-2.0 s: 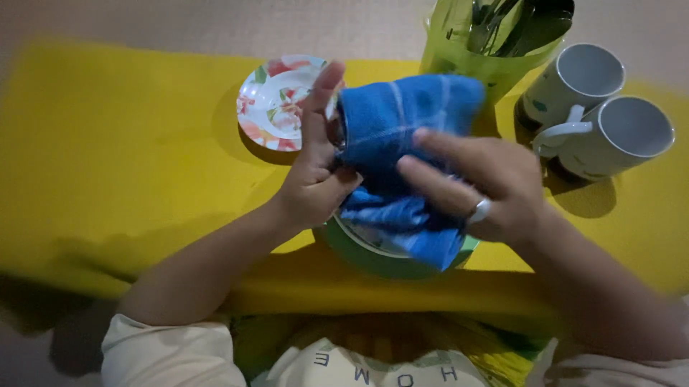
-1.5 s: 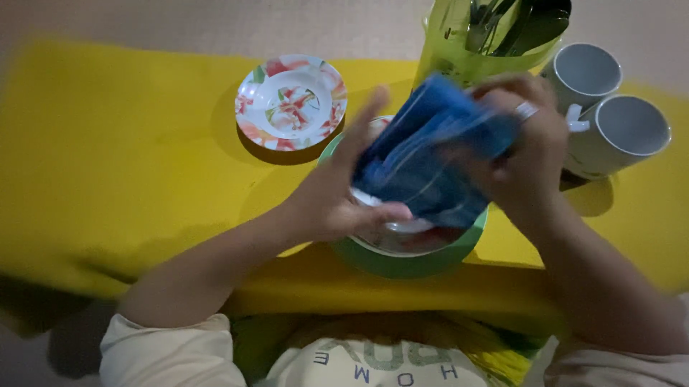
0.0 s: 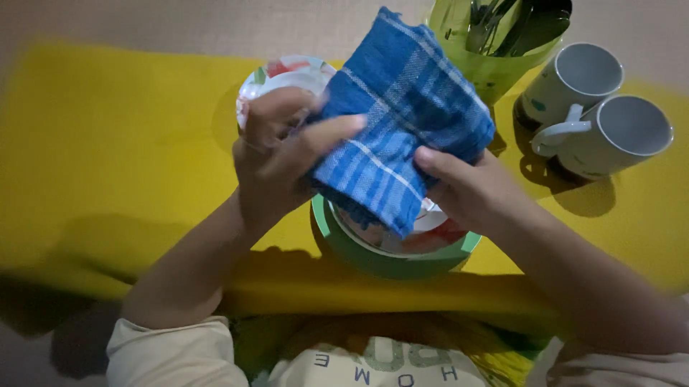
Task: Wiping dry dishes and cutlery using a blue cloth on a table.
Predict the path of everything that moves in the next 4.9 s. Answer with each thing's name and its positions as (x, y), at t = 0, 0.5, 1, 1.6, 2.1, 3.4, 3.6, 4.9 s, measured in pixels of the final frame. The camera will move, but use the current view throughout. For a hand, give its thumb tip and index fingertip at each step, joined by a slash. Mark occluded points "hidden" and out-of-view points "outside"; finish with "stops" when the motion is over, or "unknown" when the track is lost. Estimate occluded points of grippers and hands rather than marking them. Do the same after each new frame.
blue plaid cloth: (398, 120) (460, 90) (483, 87) (395, 127) (432, 81) (377, 146) (422, 96) (433, 161)
small floral bowl: (291, 99) (291, 99) (276, 73) (410, 108) (409, 116) (443, 139) (438, 126) (416, 121)
left hand: (364, 161)/(339, 127) (309, 108)/(300, 28) (237, 52)/(229, 42) (323, 115)/(350, 95) (337, 134)/(358, 96) (317, 142)/(368, 129) (322, 148)/(362, 121) (309, 111)/(346, 107)
right hand: (424, 153)/(412, 125) (473, 99)/(458, 85) (482, 107)/(490, 69) (391, 199)/(375, 142) (428, 141)/(418, 87) (376, 196)/(369, 157) (399, 159)/(403, 114) (448, 218)/(415, 180)

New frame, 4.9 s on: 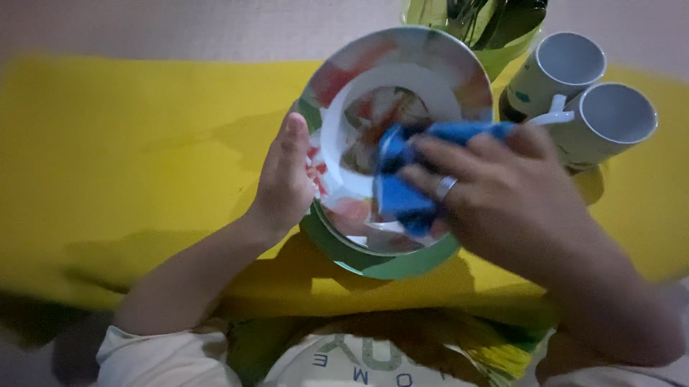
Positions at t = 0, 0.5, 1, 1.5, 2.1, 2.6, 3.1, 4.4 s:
blue plaid cloth: (420, 161) (392, 181) (373, 137) (389, 117) (446, 103) (376, 142) (391, 153) (454, 146)
small floral bowl: (392, 125) (396, 122) (412, 143) (414, 148) (350, 83) (395, 113) (386, 108) (382, 109)
left hand: (293, 116)/(332, 110) (290, 115)/(324, 104) (303, 135)/(356, 115) (314, 141)/(353, 119) (246, 112)/(290, 100) (292, 141)/(332, 118) (283, 142)/(314, 114) (271, 125)/(314, 116)
right hand: (437, 217)/(402, 180) (411, 236)/(369, 196) (362, 212)/(358, 158) (374, 172)/(368, 142) (440, 153)/(433, 114) (378, 202)/(360, 156) (396, 212)/(377, 161) (463, 190)/(433, 177)

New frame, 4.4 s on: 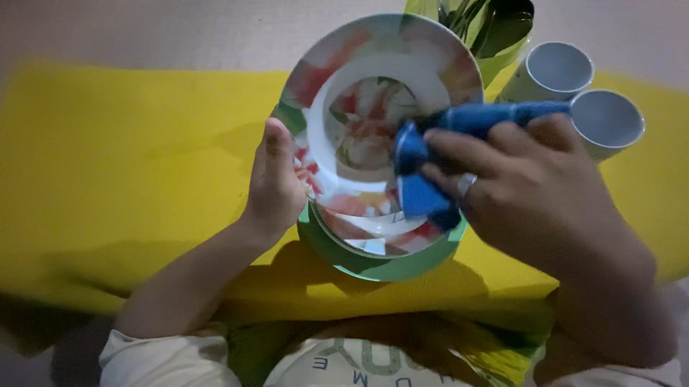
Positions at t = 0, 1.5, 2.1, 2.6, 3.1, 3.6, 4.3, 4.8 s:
blue plaid cloth: (447, 151) (508, 74) (410, 120) (400, 119) (411, 113) (422, 88) (392, 125) (382, 137)
small floral bowl: (377, 116) (370, 104) (374, 126) (371, 130) (377, 130) (361, 118) (332, 84) (342, 79)
left hand: (270, 132)/(312, 123) (281, 111)/(304, 88) (298, 173)/(323, 172) (277, 188)/(329, 169) (288, 194)/(331, 179) (267, 153)/(304, 144) (226, 105)/(277, 86) (249, 110)/(291, 90)
right hand: (456, 193)/(427, 181) (463, 108)/(475, 70) (382, 189)/(389, 144) (374, 186)/(386, 146) (378, 174)/(394, 133) (404, 141)/(421, 84) (383, 175)/(383, 151) (376, 196)/(365, 176)

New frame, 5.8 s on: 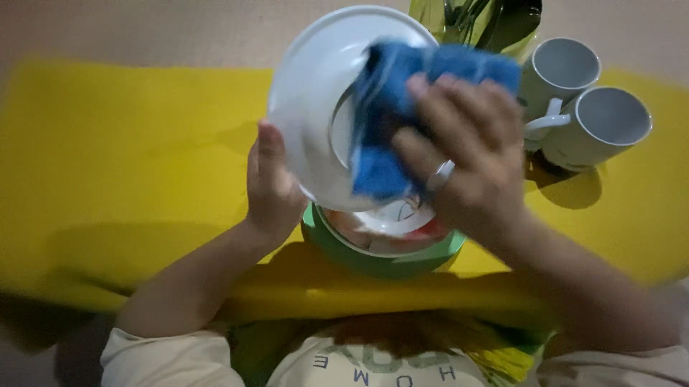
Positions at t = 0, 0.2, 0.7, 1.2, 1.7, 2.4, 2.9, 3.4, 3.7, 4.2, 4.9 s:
blue plaid cloth: (415, 102) (394, 115) (398, 127) (382, 136) (439, 97) (438, 106) (417, 125) (405, 118) (414, 100) (405, 98) (441, 74)
small floral bowl: (364, 110) (365, 105) (412, 125) (350, 86) (262, 80) (256, 113) stops
larger floral deep plate: (388, 220) (388, 220) (388, 220) (388, 220) (388, 220) (388, 220) (380, 178) (371, 125) (357, 90) (380, 102) (386, 127)
left hand: (263, 127)/(321, 108) (254, 126)/(311, 108) (301, 207)/(345, 176) (203, 96)/(253, 77) (181, 25)/(217, 36) (317, 118)/(313, 92) (344, 153)/(345, 116) (313, 121)/(306, 107) (289, 106)/(308, 80) (292, 157)/(308, 97) (297, 161)/(348, 135)
right hand: (390, 170)/(393, 137) (381, 183)/(374, 154) (388, 192)/(370, 172) (372, 223)/(347, 196) (417, 143)/(430, 97) (427, 140)/(436, 101) (412, 150)/(418, 121) (395, 164)/(408, 133) (390, 165)/(381, 132) (388, 167)/(385, 108) (413, 133)/(421, 89)

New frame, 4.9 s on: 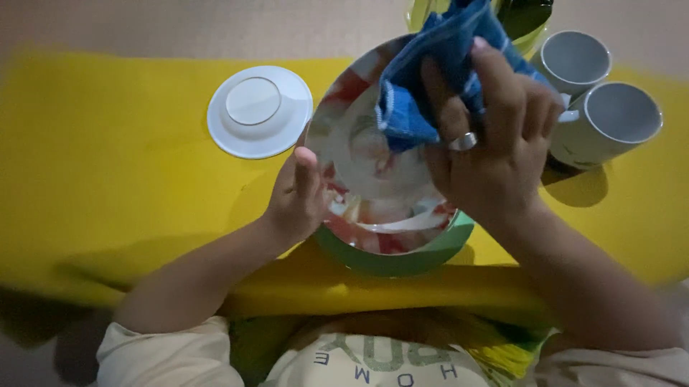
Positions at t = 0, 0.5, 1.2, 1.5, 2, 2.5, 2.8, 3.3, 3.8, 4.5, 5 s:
blue plaid cloth: (447, 70) (431, 79) (357, 182) (401, 176) (380, 152) (464, 79) (375, 155) (435, 100) (393, 133) (446, 112) (444, 98)
larger floral deep plate: (396, 129) (401, 155) (400, 132) (372, 105) (395, 128) (366, 100) (395, 126) (406, 150) (422, 152) (344, 79) (386, 115)
left hand: (298, 159)/(351, 132) (309, 166)/(353, 126) (275, 179)/(346, 126) (268, 138)/(311, 121) (289, 161)/(336, 122) (249, 129)/(297, 103) (277, 174)/(341, 140) (291, 178)/(347, 134) (310, 190)/(364, 136) (238, 128)/(280, 98) (288, 164)/(326, 124)
right hand: (417, 131)/(426, 86) (403, 147)/(421, 99) (376, 243)/(333, 213) (407, 223)/(375, 197) (383, 209)/(354, 177) (438, 126)/(434, 89) (353, 228)/(346, 179) (402, 157)/(391, 114) (375, 192)/(357, 163) (419, 167)/(413, 133) (424, 146)/(419, 114)

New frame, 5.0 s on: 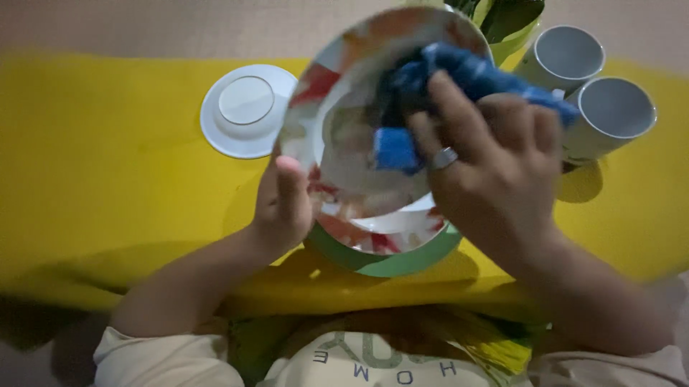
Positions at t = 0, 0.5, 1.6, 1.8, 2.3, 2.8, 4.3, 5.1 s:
blue plaid cloth: (441, 95) (366, 156) (432, 126) (474, 61) (357, 171) (388, 144) (395, 136) (381, 147)
larger floral deep plate: (382, 113) (408, 135) (343, 79) (348, 85) (379, 103) (347, 89) (361, 134) (371, 130)
left hand: (284, 163)/(323, 122) (287, 165)/(357, 140) (224, 93)/(280, 66) (228, 102)/(285, 75) (268, 132)/(308, 115) (246, 110)/(296, 68) (301, 196)/(313, 179) (315, 230)/(326, 171)
right hand: (422, 144)/(416, 112) (358, 236)/(341, 195) (431, 185)/(400, 169) (449, 134)/(442, 106) (358, 241)/(323, 198) (378, 170)/(362, 147) (369, 184)/(379, 147) (359, 228)/(333, 209)

